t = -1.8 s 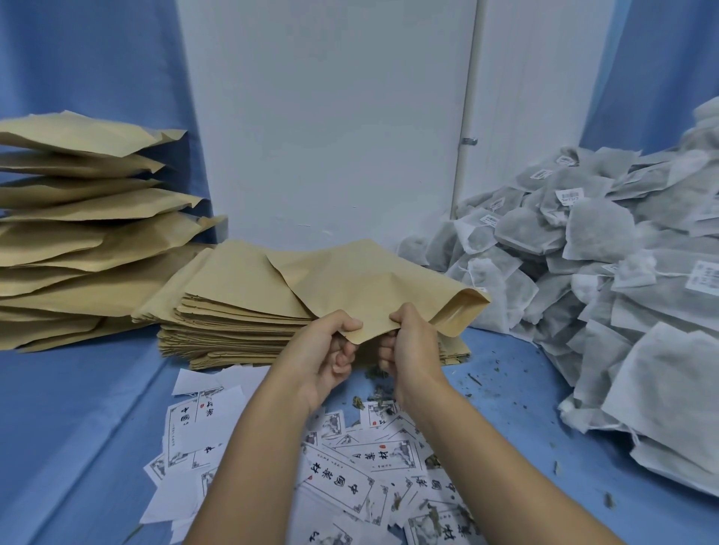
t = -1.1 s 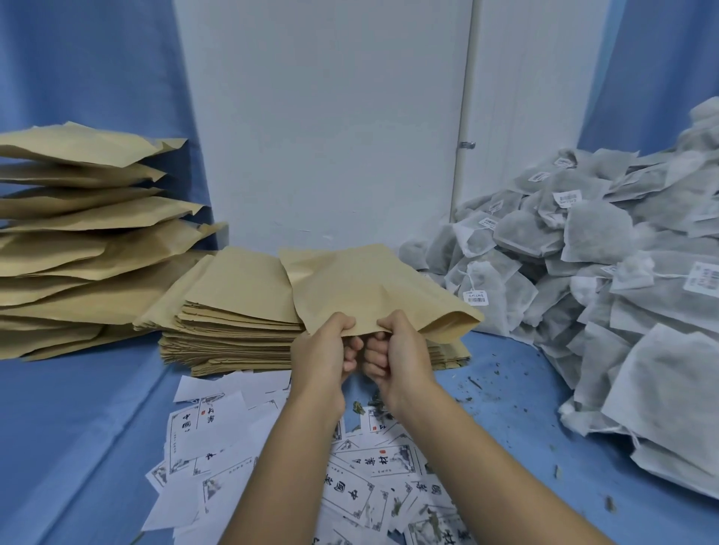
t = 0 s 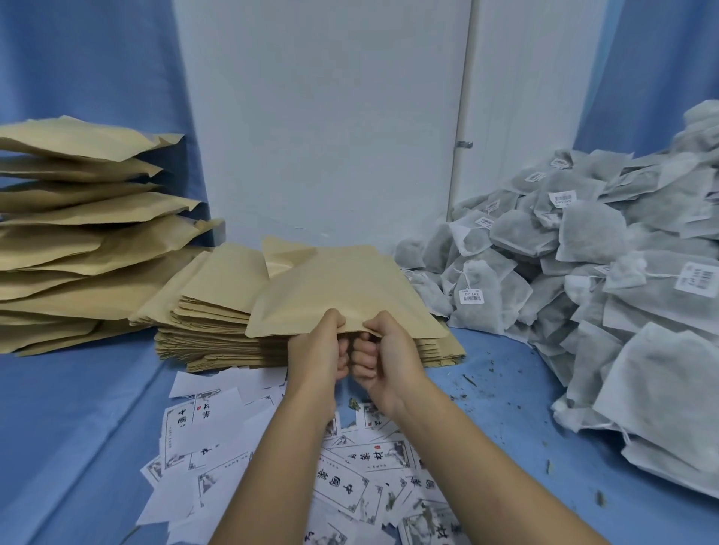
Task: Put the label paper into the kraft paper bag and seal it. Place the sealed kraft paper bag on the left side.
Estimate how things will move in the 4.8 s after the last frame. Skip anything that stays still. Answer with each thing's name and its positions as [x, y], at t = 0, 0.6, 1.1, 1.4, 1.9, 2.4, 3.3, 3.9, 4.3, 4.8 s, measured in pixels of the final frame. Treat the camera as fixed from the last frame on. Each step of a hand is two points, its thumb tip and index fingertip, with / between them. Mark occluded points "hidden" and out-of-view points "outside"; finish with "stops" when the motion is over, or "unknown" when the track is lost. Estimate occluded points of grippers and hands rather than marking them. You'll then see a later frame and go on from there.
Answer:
filled kraft paper bag: [339, 292] [308, 290] [293, 288] [293, 289] [301, 288] [315, 292] [361, 290] [314, 294] [272, 274] [24, 66]
left hand: [345, 322]/[343, 335] [340, 321]/[336, 331] [348, 327]/[347, 342] [347, 330]/[345, 344] [332, 322]/[332, 338] [338, 326]/[343, 344] [316, 325]/[310, 334] [242, 302]/[245, 296] [284, 297]/[272, 280] [63, 110]/[59, 91]
right hand: [361, 326]/[370, 337] [368, 328]/[379, 340] [357, 335]/[367, 342] [350, 336]/[357, 345] [357, 329]/[369, 344] [351, 327]/[356, 343] [375, 327]/[382, 332] [388, 318]/[374, 330] [347, 318]/[344, 312] [135, 122]/[137, 118]

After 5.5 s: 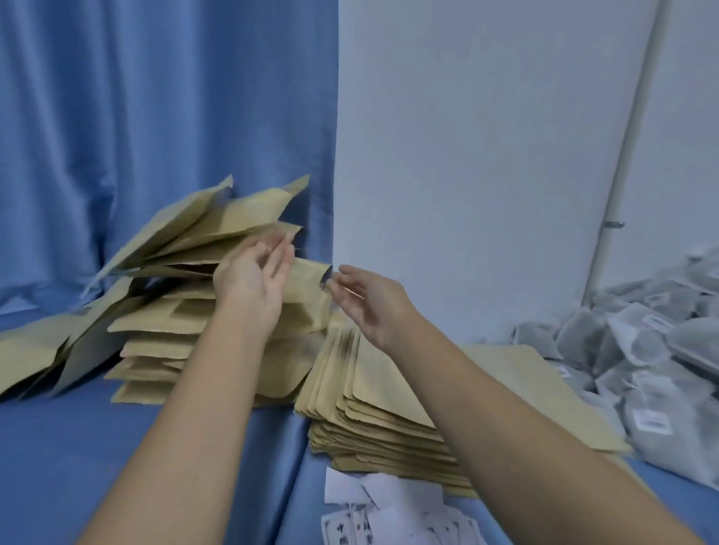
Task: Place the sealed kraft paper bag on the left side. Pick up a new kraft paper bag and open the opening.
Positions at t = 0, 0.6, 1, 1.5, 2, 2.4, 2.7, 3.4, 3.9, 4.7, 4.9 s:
kraft paper bag: [472, 388] [517, 400] [459, 396] [482, 325] [475, 395] [475, 395] [476, 397] [507, 403] [506, 398] [547, 341] [472, 365]
left hand: [267, 250]/[270, 234] [470, 432]/[481, 418] [378, 369]/[407, 359] [466, 394]/[493, 340] [505, 433]/[503, 411] [500, 437]/[499, 411] [498, 428]/[498, 417] [525, 428]/[523, 416] [465, 430]/[482, 391] [497, 410]/[514, 412] [479, 403]/[497, 395]
right hand: [340, 278]/[335, 272] [472, 419]/[461, 418] [510, 434]/[474, 406] [510, 441]/[493, 397] [510, 443]/[519, 442] [510, 445]/[514, 436] [503, 446]/[511, 438] [528, 455]/[545, 453] [525, 431]/[518, 429] [533, 438]/[521, 355] [550, 442]/[501, 370]

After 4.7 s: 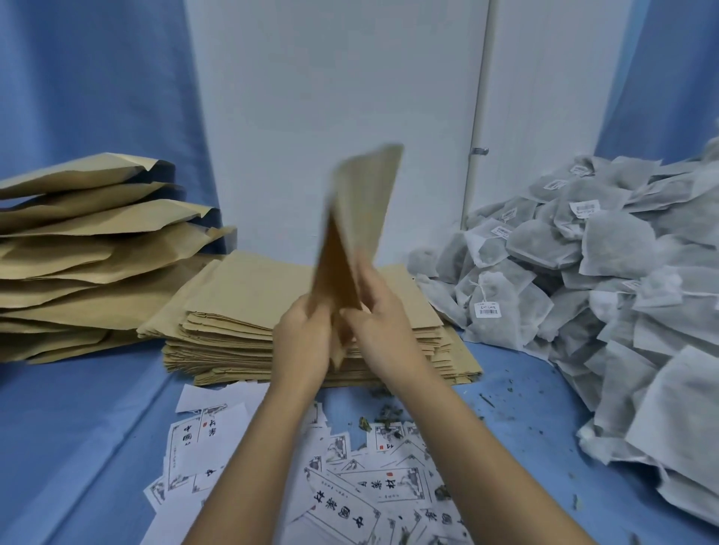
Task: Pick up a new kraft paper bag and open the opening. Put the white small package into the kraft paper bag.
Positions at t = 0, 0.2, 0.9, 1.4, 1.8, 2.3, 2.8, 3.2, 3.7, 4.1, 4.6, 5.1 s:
kraft paper bag: [354, 230] [283, 257] [316, 295] [314, 289] [332, 299] [350, 294] [376, 250] [402, 253] [401, 255] [377, 237] [353, 269] [370, 268]
white herb sachets: [497, 309] [497, 309] [497, 309] [497, 309] [497, 309] [497, 309] [497, 309] [485, 290] [472, 310] [470, 279] [393, 273] [366, 287]
left hand: [324, 301]/[340, 301] [305, 296]/[318, 286] [301, 332]/[310, 312] [294, 320]/[231, 286] [283, 300]/[260, 259] [302, 286]/[305, 271] [329, 251]/[326, 239] [352, 254]/[348, 242] [348, 255]/[341, 243] [328, 237]/[323, 223] [342, 273]/[339, 259] [348, 281]/[345, 268]
right hand: [350, 319]/[339, 248] [363, 319]/[321, 264] [370, 317]/[352, 282] [404, 318]/[376, 278] [410, 318]/[388, 276] [447, 273]/[431, 260] [450, 323]/[426, 306] [475, 289]/[496, 289] [465, 311]/[491, 306] [480, 274]/[481, 250] [402, 260]/[385, 264] [378, 268]/[384, 288]

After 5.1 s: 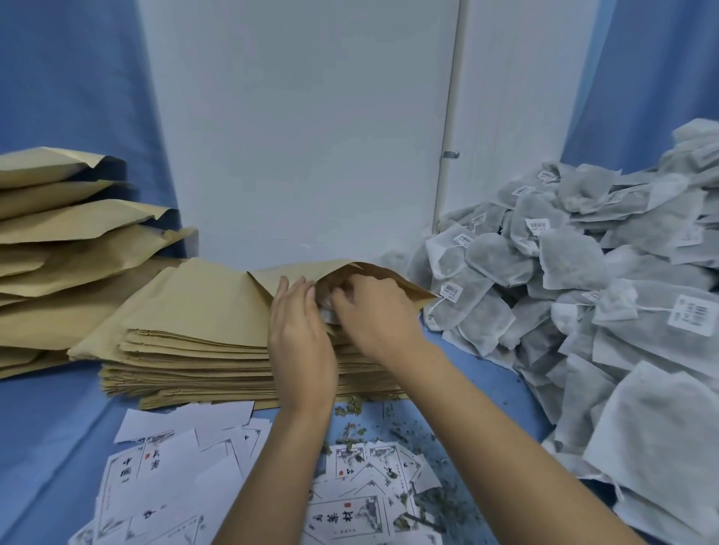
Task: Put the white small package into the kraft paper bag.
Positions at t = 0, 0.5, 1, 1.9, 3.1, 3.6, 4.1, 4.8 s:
kraft paper bag: [331, 281] [359, 283] [363, 275] [367, 276] [321, 280] [330, 282] [341, 288] [356, 277]
white herb sachets: [328, 301] [348, 273] [355, 269] [358, 269] hidden hidden hidden hidden
white herb sachets: [458, 297] [458, 297] [454, 296] [447, 323] [364, 292] [349, 297] [356, 287] [365, 273]
left hand: [308, 296]/[305, 281] [316, 281]/[313, 269] [318, 274]/[314, 260] [319, 277]/[319, 268] [293, 276]/[297, 266] [330, 288]/[326, 276] [333, 300]/[328, 284] [331, 276]/[338, 271]
right hand: [340, 281]/[347, 302] [436, 289]/[420, 296] [454, 298]/[457, 294] [443, 326]/[454, 301] [378, 271]/[379, 265] [354, 279]/[347, 287] [340, 289]/[334, 286] [424, 272]/[408, 280]

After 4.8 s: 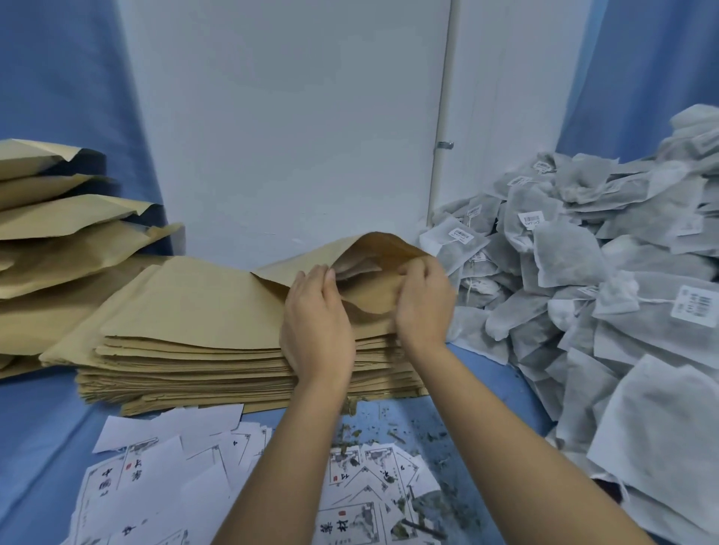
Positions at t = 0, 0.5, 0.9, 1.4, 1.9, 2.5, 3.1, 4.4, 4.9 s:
kraft paper bag: [348, 272] [354, 263] [352, 260] [338, 266] [326, 274] [323, 283] [318, 296] [319, 306] [306, 308]
white herb sachet: hidden [438, 305] [425, 299] [366, 264] hidden hidden hidden [323, 302] [333, 305]
printed label paper: hidden hidden hidden hidden hidden hidden hidden [271, 437] [331, 309]
left hand: [322, 271]/[330, 266] [310, 265]/[321, 262] [311, 260]/[326, 267] [325, 275]/[332, 271] [318, 280]/[325, 277] [310, 289]/[316, 275] [270, 316]/[285, 299] [258, 320]/[258, 306] [265, 322]/[250, 296]
right hand: [420, 266]/[402, 275] [433, 309]/[453, 305] [441, 299]/[420, 283] [372, 253]/[369, 253] [355, 257]/[347, 273] [349, 274]/[330, 286] [326, 302]/[307, 315] [278, 418]/[273, 395] [349, 301]/[336, 295]

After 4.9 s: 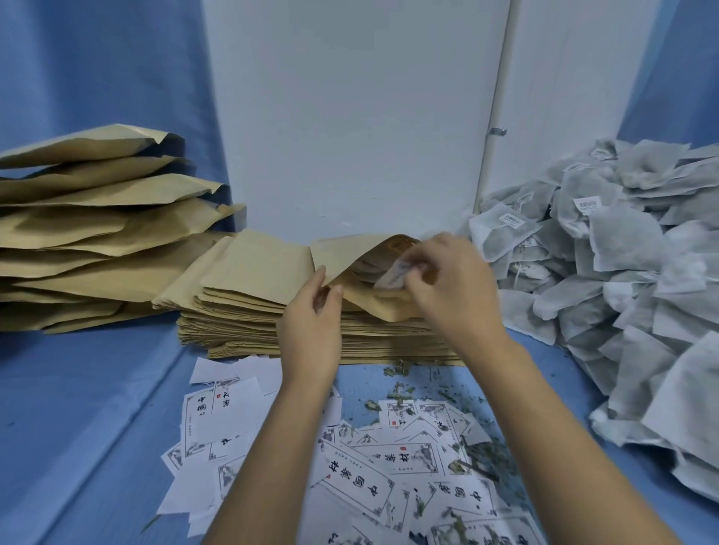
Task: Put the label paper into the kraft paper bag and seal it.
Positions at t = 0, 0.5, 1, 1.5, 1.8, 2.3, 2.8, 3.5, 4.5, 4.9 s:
kraft paper bag: [371, 272] [399, 276] [400, 276] [399, 276] [399, 278] [396, 278] [392, 278] [373, 282] [314, 274] [298, 272]
white herb sachet: [401, 265] [409, 268] [418, 271] [433, 274] [437, 278] hidden hidden hidden hidden hidden
left hand: [336, 281]/[321, 260] [367, 294]/[368, 287] [348, 287]/[346, 284] [370, 306]/[372, 316] [365, 307]/[359, 315] [368, 307]/[363, 315] [361, 310]/[353, 313] [359, 307]/[366, 319] [348, 305]/[343, 315] [349, 311]/[345, 321]
right hand: [413, 266]/[400, 260] [408, 291]/[400, 292] [336, 308]/[354, 381] [370, 299]/[379, 317] [378, 300]/[388, 317] [388, 299]/[399, 314] [402, 302]/[410, 311] [376, 305]/[382, 325] [371, 310]/[380, 325] [366, 317]/[378, 326]

